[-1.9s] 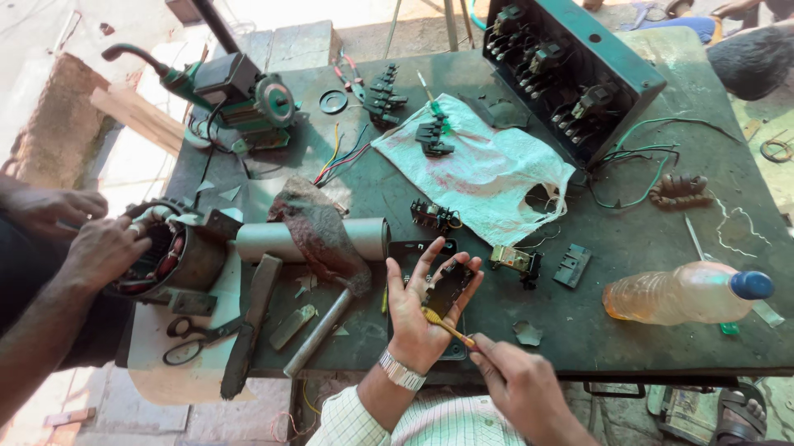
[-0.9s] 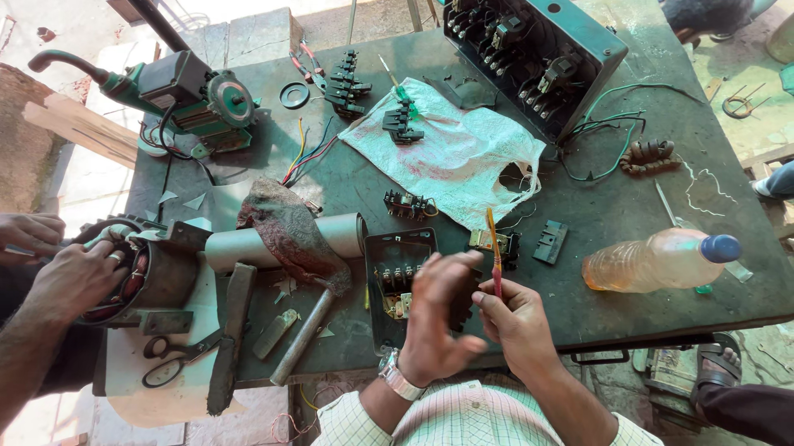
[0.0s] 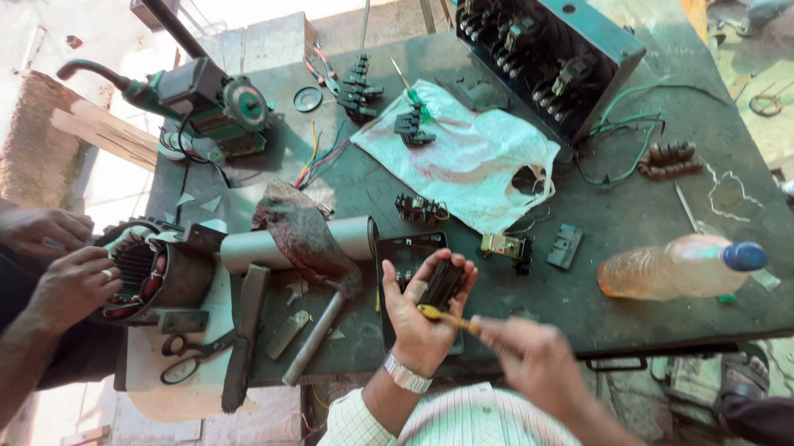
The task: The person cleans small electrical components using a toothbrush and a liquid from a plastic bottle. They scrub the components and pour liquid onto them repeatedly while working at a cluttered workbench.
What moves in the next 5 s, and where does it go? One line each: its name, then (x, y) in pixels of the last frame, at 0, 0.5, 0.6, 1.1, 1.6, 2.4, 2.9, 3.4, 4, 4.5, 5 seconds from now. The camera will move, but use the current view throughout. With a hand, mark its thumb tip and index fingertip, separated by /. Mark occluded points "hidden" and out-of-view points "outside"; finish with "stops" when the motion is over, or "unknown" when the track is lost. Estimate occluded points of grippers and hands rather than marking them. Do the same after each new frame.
yellow and pink toothbrush: (469, 326) (471, 321) (478, 316) (471, 329) (501, 307) (496, 309) (538, 284) (549, 289) (559, 286) (490, 318) (482, 323)
black ribbed plastic component: (442, 286) (431, 277) (432, 282) (433, 283) (466, 310) (465, 308) (458, 303) (463, 308) (461, 304) (453, 293) (445, 284)
left hand: (379, 258)/(442, 251) (369, 255)/(430, 246) (368, 258)/(432, 248) (372, 257)/(435, 252) (416, 260)/(494, 280) (424, 260)/(488, 284) (420, 252)/(481, 276) (427, 250)/(489, 282) (416, 254)/(479, 272) (399, 253)/(465, 259) (385, 258)/(443, 251)
right hand: (481, 333)/(474, 316) (495, 334)/(485, 309) (494, 333)/(484, 310) (494, 339)/(483, 317) (531, 311)/(513, 296) (523, 304)/(512, 292) (553, 290)/(545, 277) (557, 298)/(546, 284) (571, 289)/(565, 277) (526, 340)/(498, 314) (514, 354)/(488, 321)

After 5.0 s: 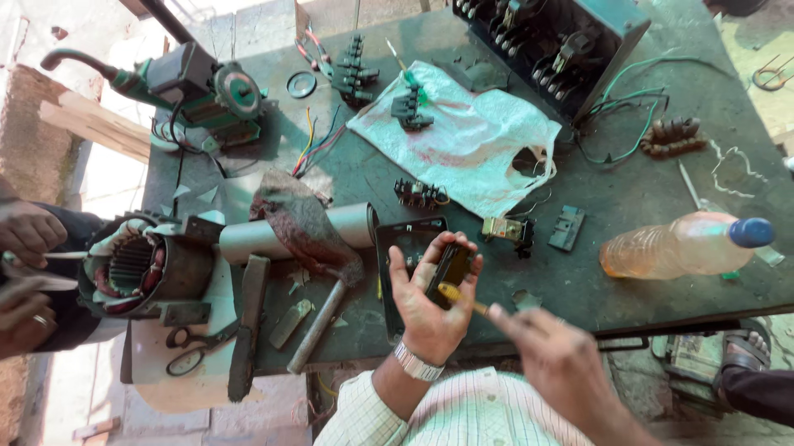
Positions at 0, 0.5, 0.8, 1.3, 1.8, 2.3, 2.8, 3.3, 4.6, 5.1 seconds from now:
yellow and pink toothbrush: (488, 312) (469, 314) (479, 301) (466, 322) (555, 255) (481, 318) (522, 264) (570, 189) (606, 227) (585, 255)
black ribbed plastic component: (449, 274) (449, 276) (449, 283) (448, 283) (452, 289) (453, 287) (483, 302) (514, 158) stops
grey rectangular plastic component: (567, 228) (567, 228) (567, 228) (567, 228) (567, 228) (567, 228) (567, 228) (564, 221) (527, 267) (499, 273)
left hand: (388, 250)/(447, 241) (386, 252)/(449, 247) (387, 257)/(447, 246) (380, 263)/(432, 241) (386, 267)/(436, 243) (395, 264)/(438, 243) (445, 260)/(485, 256) (392, 270)/(436, 228) (510, 289)/(502, 254) (503, 289)/(496, 277)
right hand: (520, 342)/(494, 310) (510, 342)/(478, 308) (514, 331)/(480, 295) (512, 341)/(472, 304) (572, 291)/(552, 255) (517, 341)/(485, 312) (503, 295)/(505, 309) (554, 222)/(578, 194) (563, 267)/(560, 258) (582, 277)/(586, 263)

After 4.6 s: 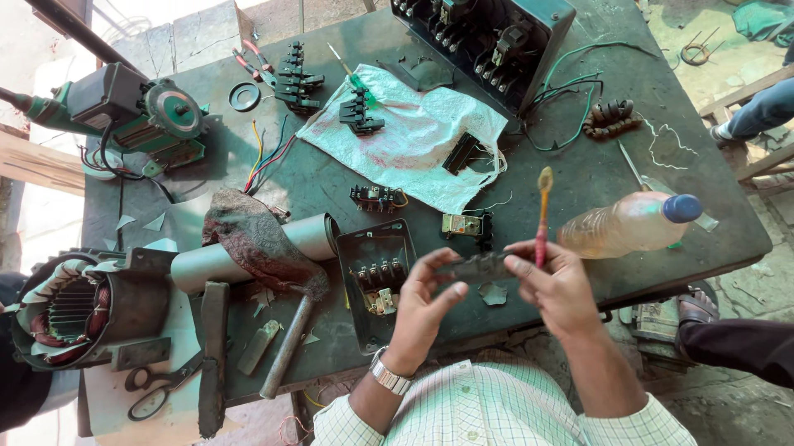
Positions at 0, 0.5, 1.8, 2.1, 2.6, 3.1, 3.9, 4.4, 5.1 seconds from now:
yellow and pink toothbrush: (542, 221) (530, 247) (533, 303) stops
grey rectangular plastic component: (478, 266) (453, 275) (484, 277) (484, 277) (484, 277) (484, 277) hidden hidden hidden
plastic bottle with blue cap: (624, 227) (624, 227) (615, 226) (610, 247) (596, 255) (480, 309) (494, 263) (527, 262) (518, 276)
small black starter box with coil and terminals: (377, 285) (377, 285) (375, 298) (364, 316) (357, 344) (344, 332) (373, 339) (404, 337) (412, 337)
left hand: (462, 290)/(452, 257) (457, 291)/(450, 279) (379, 356)/(372, 359) (355, 370)/(337, 383) (340, 401)/(339, 408) (331, 359)/(316, 331) (379, 349)/(366, 296) (400, 347)/(388, 289) (406, 345)/(400, 288)
right hand: (510, 262)/(507, 253) (531, 268)/(533, 254) (602, 241)/(656, 211) (624, 252)/(624, 247) (583, 264)/(603, 241) (488, 300)/(490, 258) (543, 264)/(458, 240) (551, 254)/(470, 237) (561, 260)/(476, 238)

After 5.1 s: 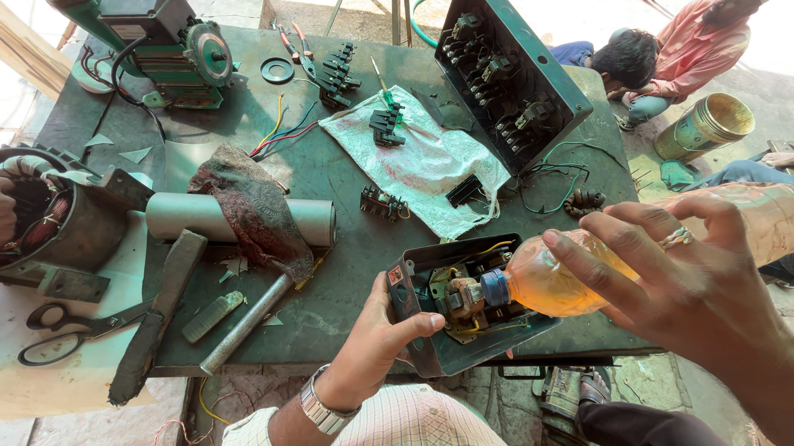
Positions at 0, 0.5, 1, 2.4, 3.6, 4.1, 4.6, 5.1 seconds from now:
small black starter box with coil and terminals: (469, 304) (473, 303) (473, 303) (475, 300) (474, 298) (477, 299) (485, 307) (490, 315)
left hand: (436, 317)/(421, 273) (435, 314)/(420, 270) (436, 314)/(420, 268) (437, 312)/(423, 266) (439, 311)/(426, 265) (443, 313)/(427, 266) (439, 326)/(428, 273) (438, 336)/(431, 274)
right hand: (600, 276)/(554, 234) (600, 269)/(558, 236) (604, 271)/(557, 239) (589, 276)/(546, 241) (583, 278)/(535, 245) (584, 274)/(531, 246) (594, 264)/(550, 233) (597, 263)/(550, 231)

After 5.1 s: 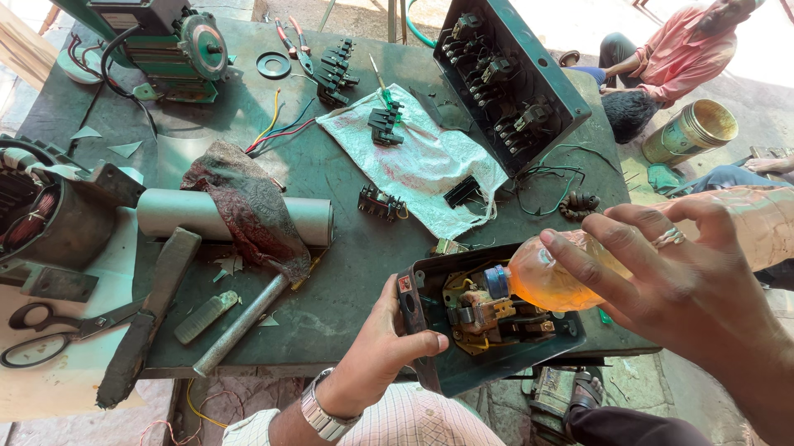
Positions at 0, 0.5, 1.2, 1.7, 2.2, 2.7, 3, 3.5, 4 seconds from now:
plastic bottle with blue cap: (648, 250) (651, 253) (656, 275) (652, 276) (659, 271) (691, 285) (703, 290) (705, 292) (699, 296)
small black starter box with coil and terminals: (491, 317) (493, 320) (468, 297) (472, 303) (475, 303) (471, 303) (473, 304) (475, 304) (480, 305)
left hand: (440, 339)/(432, 276) (439, 342)/(433, 279) (422, 317)/(417, 267) (426, 319)/(420, 271) (428, 315)/(424, 272) (428, 328)/(419, 268) stops
right hand: (598, 267)/(554, 234) (598, 275)/(555, 241) (608, 307)/(568, 264) (608, 306)/(567, 268) (629, 297)/(567, 245) (665, 314)/(602, 248) (678, 318)/(604, 256) (677, 327)/(605, 257) (659, 327)/(605, 268)

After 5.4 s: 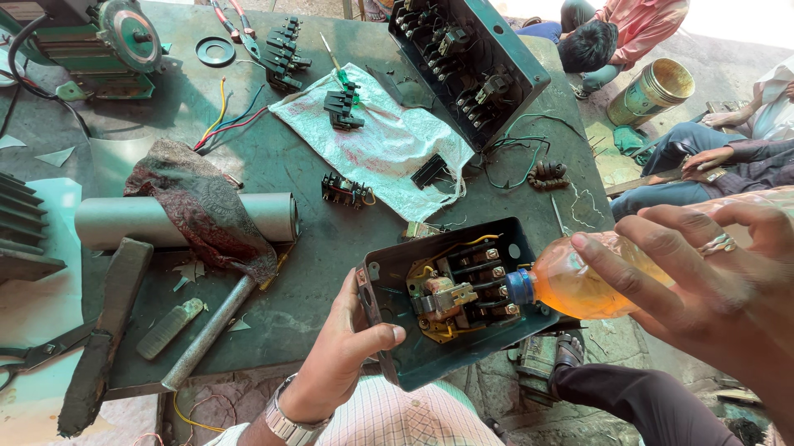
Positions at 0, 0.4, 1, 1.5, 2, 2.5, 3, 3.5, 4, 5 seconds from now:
plastic bottle with blue cap: (664, 258) (672, 251) (675, 260) (682, 257) (685, 253) (679, 254) (676, 253) (700, 260) (694, 277) (686, 291)
small black starter box with coil and terminals: (457, 302) (461, 307) (468, 312) (472, 316) (470, 319) (471, 319) (473, 321) (475, 309) (474, 311) (462, 308)
left hand: (397, 329)/(394, 264) (397, 337)/(398, 267) (401, 339)/(402, 269) (413, 344)/(410, 271) (407, 351)/(405, 275) (415, 351)/(407, 275) (420, 355)/(412, 277) (423, 358)/(412, 279) (391, 341)/(401, 262) (382, 325)/(399, 268)
right hand: (634, 292)/(575, 238) (655, 288)/(590, 224) (658, 299)/(584, 232) (651, 286)/(591, 228) (651, 279)/(600, 225) (640, 271)/(596, 230) (641, 276)/(589, 228) (666, 296)/(605, 225) (667, 316)/(595, 245) (642, 315)/(584, 271)

